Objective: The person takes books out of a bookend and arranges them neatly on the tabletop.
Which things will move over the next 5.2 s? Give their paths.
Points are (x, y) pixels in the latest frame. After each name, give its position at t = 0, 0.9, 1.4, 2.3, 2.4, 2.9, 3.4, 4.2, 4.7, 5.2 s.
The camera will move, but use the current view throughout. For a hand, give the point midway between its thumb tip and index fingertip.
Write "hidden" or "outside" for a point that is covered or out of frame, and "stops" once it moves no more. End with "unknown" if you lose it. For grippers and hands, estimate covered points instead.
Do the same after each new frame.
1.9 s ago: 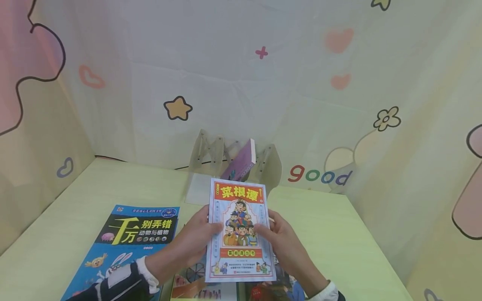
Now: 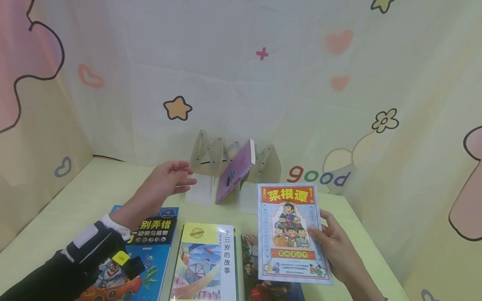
light blue cartoon book with red and yellow title: (291, 232) (290, 258) (282, 264) (274, 272) stops
left hand: (196, 168) (194, 147) (200, 146) stops
right hand: (308, 211) (306, 233) (297, 241) (292, 254) (292, 258) (290, 260) (291, 261) (295, 246) (302, 207) (291, 169)

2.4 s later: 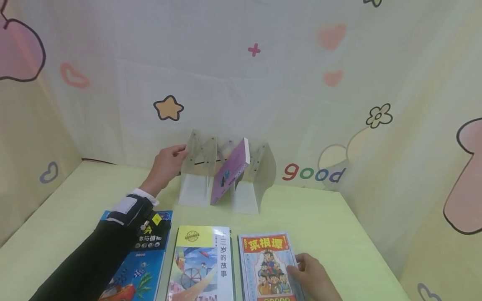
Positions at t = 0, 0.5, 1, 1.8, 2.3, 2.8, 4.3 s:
right hand: (289, 257) (288, 260) (288, 260) (292, 245) (298, 206) (287, 168) (243, 151)

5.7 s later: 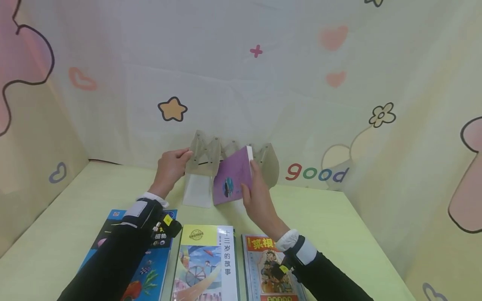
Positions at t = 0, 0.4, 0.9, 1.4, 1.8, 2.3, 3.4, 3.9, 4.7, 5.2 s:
purple book with blue sea illustration: (233, 176) (239, 181) (253, 188) (268, 185) (270, 188) (263, 197) (242, 205) (234, 206) (229, 205) (231, 196)
left hand: (198, 151) (198, 151) (198, 151) (198, 151) (196, 148) (201, 152) (252, 215) (248, 216) (241, 205) (233, 196)
right hand: (248, 171) (256, 179) (274, 185) (292, 182) (296, 183) (292, 188) (273, 192) (268, 193) (260, 189) (263, 188)

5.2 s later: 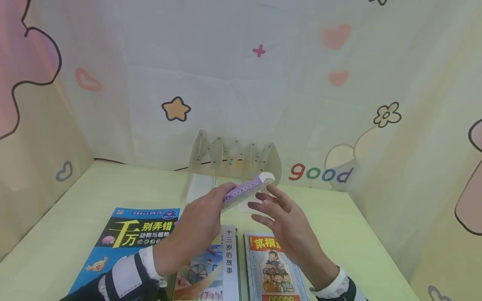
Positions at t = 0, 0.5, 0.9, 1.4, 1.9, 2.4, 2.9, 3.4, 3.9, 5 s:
purple book with blue sea illustration: (233, 196) (216, 183) (208, 190) (212, 201) (225, 217) (234, 227) (238, 232) (237, 235) (236, 238) (230, 247)
left hand: (235, 195) (210, 176) (201, 175) (205, 186) (218, 201) (225, 209) (230, 214) (230, 217) (229, 220) (193, 152)
right hand: (265, 188) (276, 191) (278, 194) (277, 197) (267, 202) (259, 209) (254, 215) (252, 220) (251, 224) (251, 229)

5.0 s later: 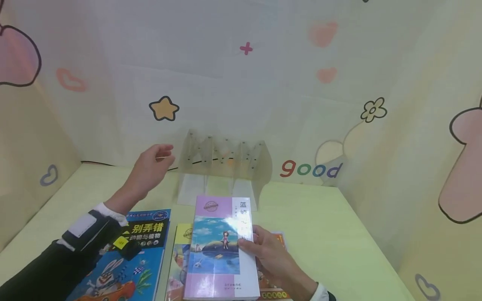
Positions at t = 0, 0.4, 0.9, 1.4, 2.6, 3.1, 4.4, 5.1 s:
purple book with blue sea illustration: (222, 246) (219, 250) (208, 255) (205, 260) (202, 262) stops
right hand: (242, 227) (239, 229) (231, 234) (228, 239) (223, 247) (224, 249) (230, 244) (252, 231)

